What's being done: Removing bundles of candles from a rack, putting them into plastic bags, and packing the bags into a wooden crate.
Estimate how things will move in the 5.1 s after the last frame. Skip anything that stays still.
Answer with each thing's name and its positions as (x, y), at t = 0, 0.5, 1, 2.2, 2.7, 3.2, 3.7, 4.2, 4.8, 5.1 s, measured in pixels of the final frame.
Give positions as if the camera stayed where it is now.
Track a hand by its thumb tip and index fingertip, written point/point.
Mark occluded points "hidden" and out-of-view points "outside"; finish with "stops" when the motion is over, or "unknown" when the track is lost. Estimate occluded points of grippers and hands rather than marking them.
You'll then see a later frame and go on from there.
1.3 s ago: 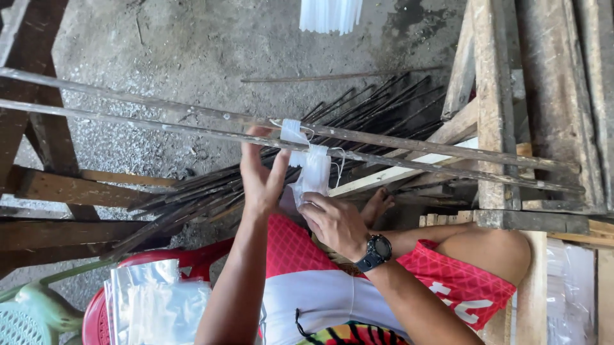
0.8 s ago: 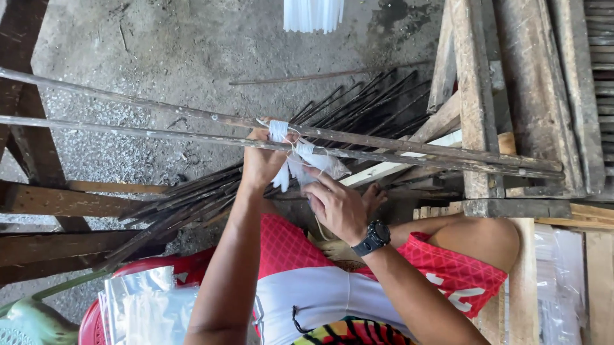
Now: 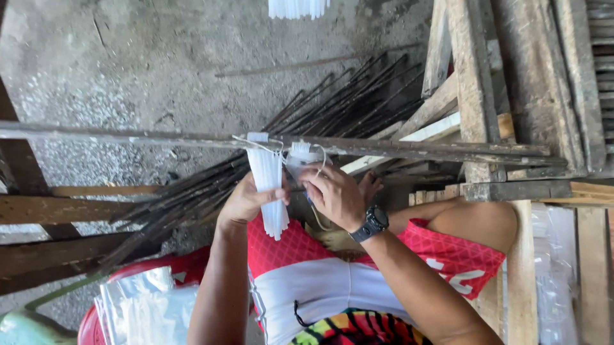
bundle of white candles: (268, 187) (276, 184) (254, 158) (260, 166) (263, 169) (263, 170) (266, 175) (275, 173) (265, 152) (279, 135)
bundle of white candles: (301, 163) (304, 161) (313, 163) (313, 163) (313, 163) (312, 165) (301, 169) (307, 164) (294, 155) (314, 138)
clear plastic bag: (303, 174) (309, 173) (322, 179) (332, 178) (335, 183) (325, 180) (306, 182) (313, 180) (294, 163) (308, 148)
long thin brown rod: (269, 140) (269, 140) (256, 108) (234, 132) (221, 138) (215, 143) (207, 147) (226, 146) (274, 127) (307, 104)
long thin gray rod: (278, 146) (278, 146) (278, 146) (278, 146) (278, 146) (278, 146) (278, 146) (278, 146) (278, 145) (306, 124)
left hand: (288, 194)/(285, 185) (296, 180)/(293, 176) (265, 140)/(257, 142) (261, 142)/(251, 144) (266, 144)/(255, 148) (272, 150)/(259, 151) (284, 160)/(275, 157) (250, 154)/(238, 134) (238, 134)/(245, 123) (255, 119)/(264, 105)
right hand: (305, 183)/(300, 182) (299, 191)/(299, 190) (312, 206)/(315, 204) (320, 206)/(310, 198) (321, 206)/(314, 203) (319, 197)/(317, 199) (310, 184)/(307, 185) (321, 183)/(318, 185) (312, 162)/(308, 164) (328, 154)/(322, 157)

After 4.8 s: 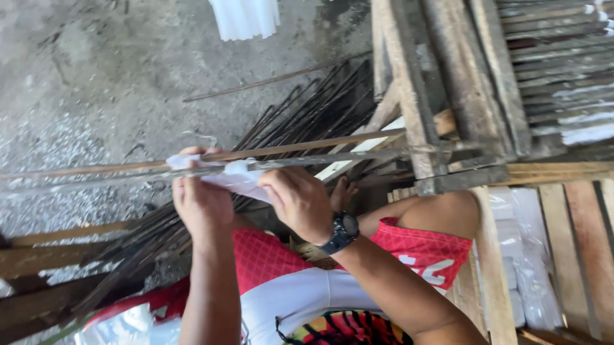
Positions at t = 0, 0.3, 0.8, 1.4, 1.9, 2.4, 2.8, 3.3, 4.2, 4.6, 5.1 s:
bundle of white candles: (219, 176) (227, 160) (268, 172) (263, 179) (281, 190) (286, 179) (336, 180) (418, 235) (492, 294) (484, 277) (524, 281)
bundle of white candles: (245, 177) (258, 159) (286, 177) (276, 181) (289, 193) (292, 182) (343, 184) (423, 244) (524, 301) (510, 282) (571, 285)
clear plastic bag: (248, 184) (255, 169) (279, 182) (269, 184) (284, 194) (288, 182) (337, 182) (428, 233) (507, 301) (495, 283) (533, 286)
long thin brown rod: (197, 159) (209, 140) (245, 156) (188, 151) (219, 156) (174, 152) outside (89, 163) hidden hidden hidden
long thin gray rod: (230, 169) (250, 146) (269, 166) (244, 161) (238, 165) (198, 158) (25, 163) (99, 174) hidden hidden hidden
left hand: (190, 163)/(196, 151) (201, 147)/(210, 133) (271, 171)/(278, 166) (251, 150)/(231, 119) (284, 147)/(285, 148) (203, 157)/(198, 148) outside (185, 140)/(185, 133) (497, 309)/(509, 286) (516, 294)/(519, 249) (597, 280)/(603, 275)
right hand: (263, 182)/(260, 183) (272, 173)/(268, 176) (291, 190)/(287, 192) (296, 190)/(286, 178) (294, 187)/(284, 158) (312, 181)/(320, 122) (365, 174)/(391, 117) (486, 249)/(535, 177) outside (453, 292)/(449, 269) (487, 300)/(486, 273)

